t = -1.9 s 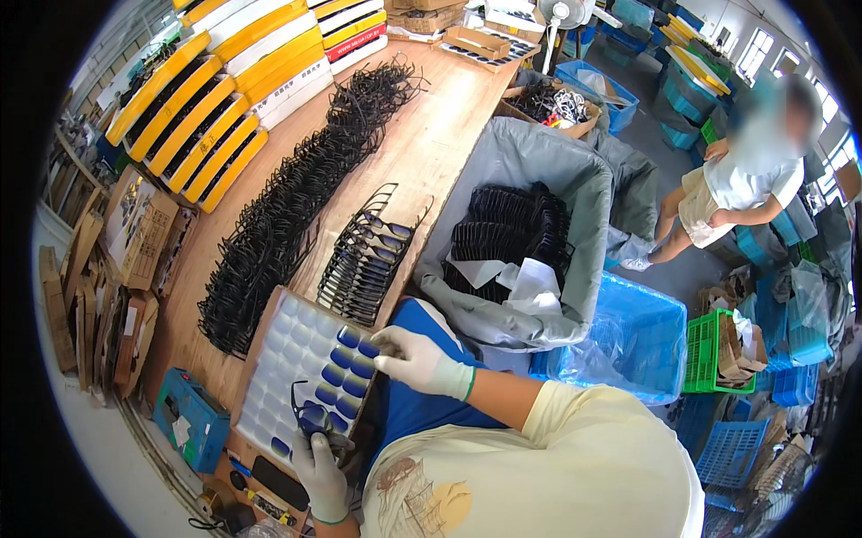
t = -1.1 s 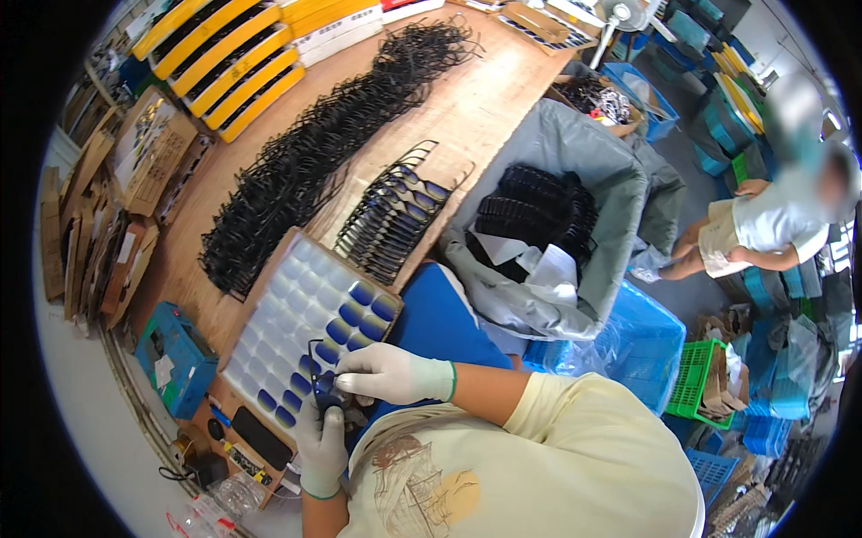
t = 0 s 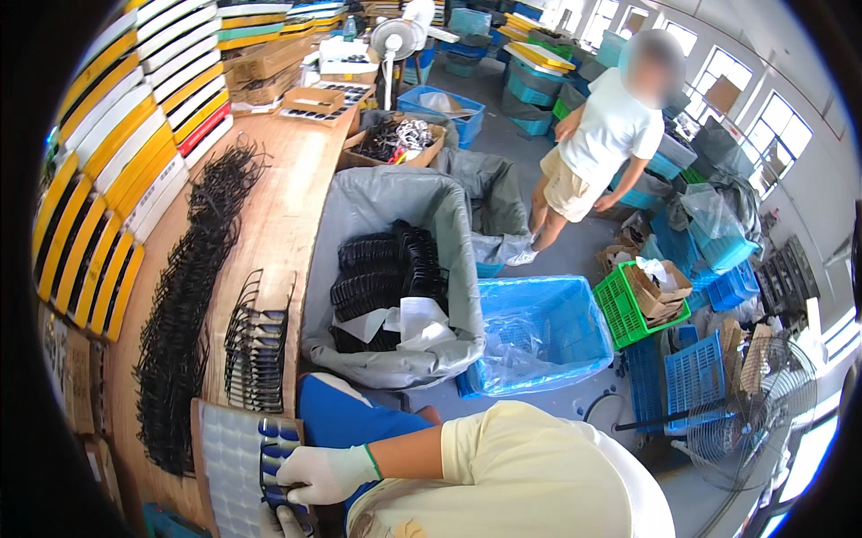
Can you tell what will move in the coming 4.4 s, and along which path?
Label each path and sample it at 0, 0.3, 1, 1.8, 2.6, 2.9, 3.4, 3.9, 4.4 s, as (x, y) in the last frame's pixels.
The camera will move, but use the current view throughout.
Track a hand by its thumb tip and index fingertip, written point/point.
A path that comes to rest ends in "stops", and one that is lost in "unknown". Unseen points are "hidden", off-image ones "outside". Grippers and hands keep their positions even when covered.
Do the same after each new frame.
black glasses frame: (285, 503) (277, 496) (298, 514) (299, 500) (281, 516) (284, 526) (280, 524) (277, 530) (295, 516)
blue tinted lens: hidden hidden hidden outside (272, 516) (280, 528) (276, 525) (271, 532) (278, 521)
left hand: (280, 507)/(288, 501) (284, 504)/(283, 497) (312, 528)/(289, 513) outside (291, 528)/(283, 522) (286, 533)/(287, 523) (284, 529)/(286, 521) outside/(285, 533) (287, 526)/(282, 521)
right hand: (294, 498)/(302, 489) (295, 498)/(300, 489) (306, 515)/(292, 498) (323, 519)/(283, 496) (303, 521)/(286, 507) (306, 527)/(312, 528) (303, 519)/(295, 517) (293, 529)/(289, 523) (288, 518)/(292, 511)

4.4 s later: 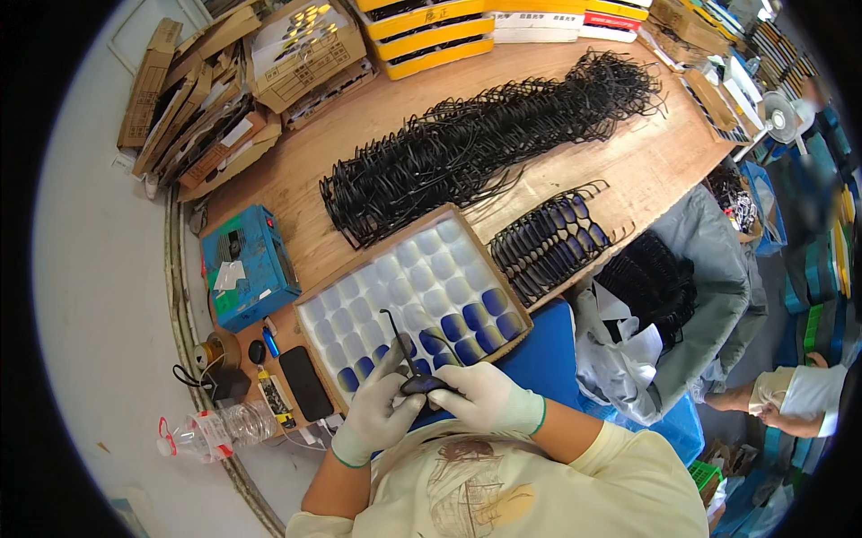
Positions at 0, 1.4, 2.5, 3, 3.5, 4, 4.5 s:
black glasses frame: (423, 385) (585, 221) stops
black glasses frame: hidden (385, 401) (395, 403) (395, 405) (402, 419) (419, 406) (435, 410)
blue tinted lens: hidden hidden (391, 405) (393, 402) (400, 417) (421, 409) (436, 408)
left hand: (420, 398)/(416, 385) (403, 420)/(383, 387) (392, 421)/(399, 412) (392, 413)/(397, 406) (403, 440)/(406, 415) (420, 428)/(422, 411) (425, 427)/(429, 414)
right hand: (435, 396)/(439, 390) (440, 349)/(444, 328) (411, 399)/(409, 400) (417, 412)/(421, 402) (427, 429)/(423, 414) (444, 396)/(446, 387) (817, 145)/(832, 151)

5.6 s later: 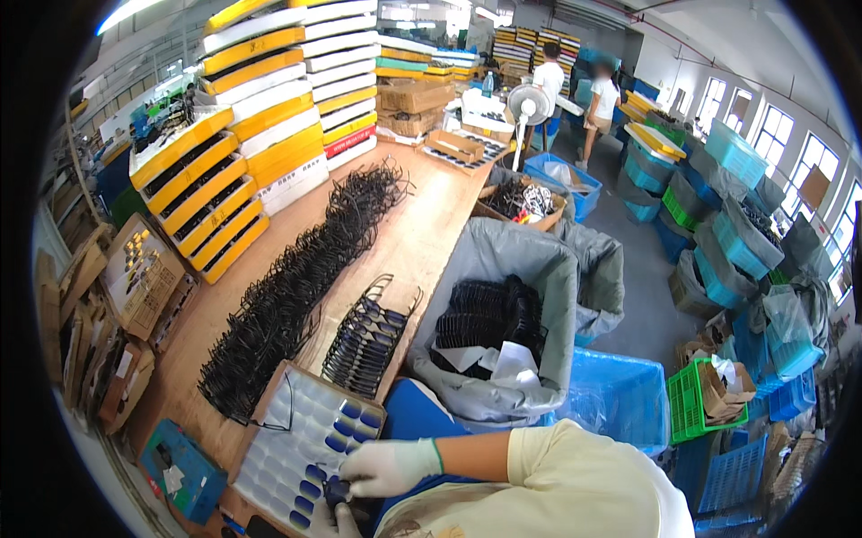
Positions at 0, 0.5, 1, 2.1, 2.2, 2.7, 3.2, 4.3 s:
black glasses frame: (338, 492) (340, 495) (331, 498) (352, 481) (335, 470) (325, 455) (313, 501) (315, 493)
blue tinted lens: hidden hidden hidden hidden hidden (308, 485) (311, 502) (312, 495)
left hand: (343, 506)/(343, 499) (351, 500)/(352, 496) (341, 507)/(335, 496) (303, 478)/(299, 476) (305, 477)/(292, 475) (309, 486)/(298, 486) (316, 512)/(312, 503) (322, 506)/(319, 500)
right hand: (352, 466)/(345, 457) (459, 137)/(472, 122) (347, 502)/(355, 500) (367, 491)/(363, 481) (360, 485)/(355, 474) (351, 478)/(326, 447) (336, 506)/(332, 504) (334, 499)/(328, 491)

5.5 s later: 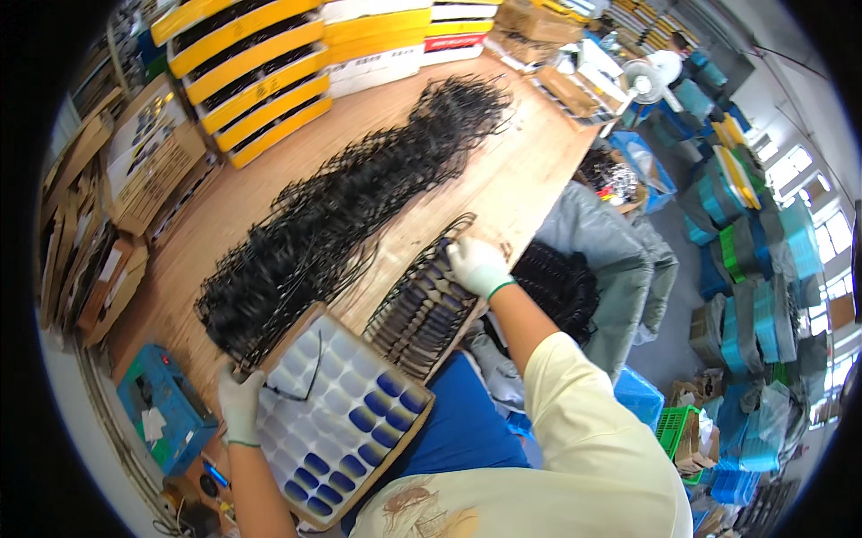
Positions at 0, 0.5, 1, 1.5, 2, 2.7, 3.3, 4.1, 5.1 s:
black glasses frame: (455, 252) (464, 268) stops
black glasses frame: (285, 393) (282, 508) outside (314, 524) (348, 523) (368, 525) (369, 508) (365, 466) (352, 493)
blue tinted lens: hidden hidden (358, 407) (345, 504) (341, 513) (358, 514) (358, 497) (375, 479) hidden
left hand: (257, 371)/(240, 362) (291, 502)/(260, 480) (322, 524)/(318, 502) (324, 521)/(301, 494) (360, 534)/(350, 510) (368, 535)/(360, 519) (366, 513)/(351, 494) (354, 462)/(322, 452) (345, 497)/(342, 488)
right hand: (451, 248)/(461, 253) (405, 411)/(399, 400) (375, 446)/(371, 432) (359, 505)/(355, 487) (355, 508)/(349, 499) (377, 515)/(382, 501) (370, 500)/(366, 478) (385, 488)/(361, 444) (375, 497)/(368, 490)

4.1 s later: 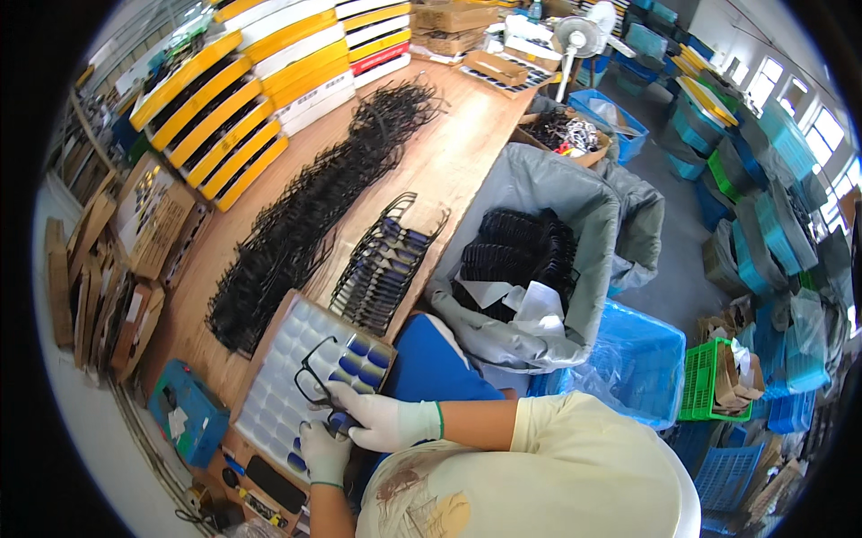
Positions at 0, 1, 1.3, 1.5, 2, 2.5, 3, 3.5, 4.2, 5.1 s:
black glasses frame: (323, 401) (321, 432) (317, 441) (318, 433) (326, 416) (418, 224) (404, 237) stops
black glasses frame: hidden hidden hidden hidden hidden (223, 321) (216, 336) (321, 456) (321, 447) (323, 447)
blue tinted lens: hidden hidden hidden hidden hidden hidden hidden (345, 382) (317, 446) (318, 448)
left hand: (350, 432)/(322, 428) (320, 443)/(319, 437) (310, 441)/(319, 439) (314, 436)/(319, 434) (332, 427)/(331, 426) (240, 296)/(239, 307) (206, 324)/(208, 325) (319, 464)/(318, 449) stops
right hand: (351, 429)/(326, 389) (337, 434)/(336, 432) (341, 443)/(339, 434) (339, 437)/(335, 428) (337, 423)/(342, 416) (407, 210)/(418, 215) (384, 231)/(393, 223) (351, 384)/(347, 371) (323, 429)/(320, 420) (333, 452)/(327, 439)

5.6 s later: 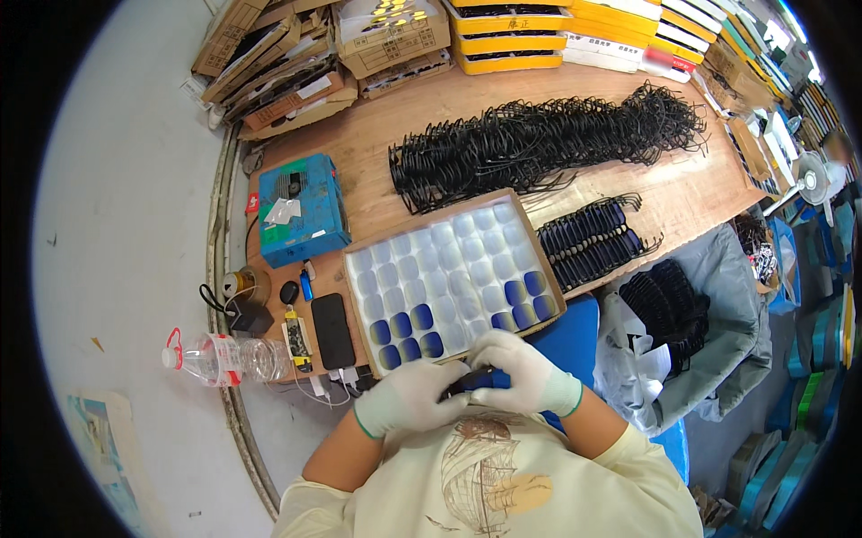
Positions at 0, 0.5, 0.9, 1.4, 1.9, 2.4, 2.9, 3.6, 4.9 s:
black glasses frame: (474, 382) (471, 339) (465, 328) (440, 351) (437, 348) (473, 335) (629, 222) stops
black glasses frame: hidden hidden hidden hidden hidden hidden hidden (373, 259) (429, 377)
blue tinted lens: hidden hidden (406, 323) (436, 347) (430, 346) (466, 334) hidden hidden hidden
blue tinted lens: hidden hidden hidden hidden hidden hidden (491, 338) (494, 329) (428, 373)
left hand: (462, 390)/(463, 374) (428, 326)/(405, 308) (427, 335)/(420, 328) (425, 354)/(428, 343) (434, 340)/(435, 344) (466, 350)/(462, 338) (375, 175)/(379, 186) (381, 255)/(381, 256) (423, 387)/(425, 384)
right hand: (479, 394)/(476, 367) (481, 369)/(473, 326) (471, 351)/(473, 317) (458, 370)/(448, 371) (459, 366)/(463, 356) (485, 348)/(485, 341) (631, 207)/(634, 214) (499, 330)/(506, 319) (449, 378)/(447, 377)

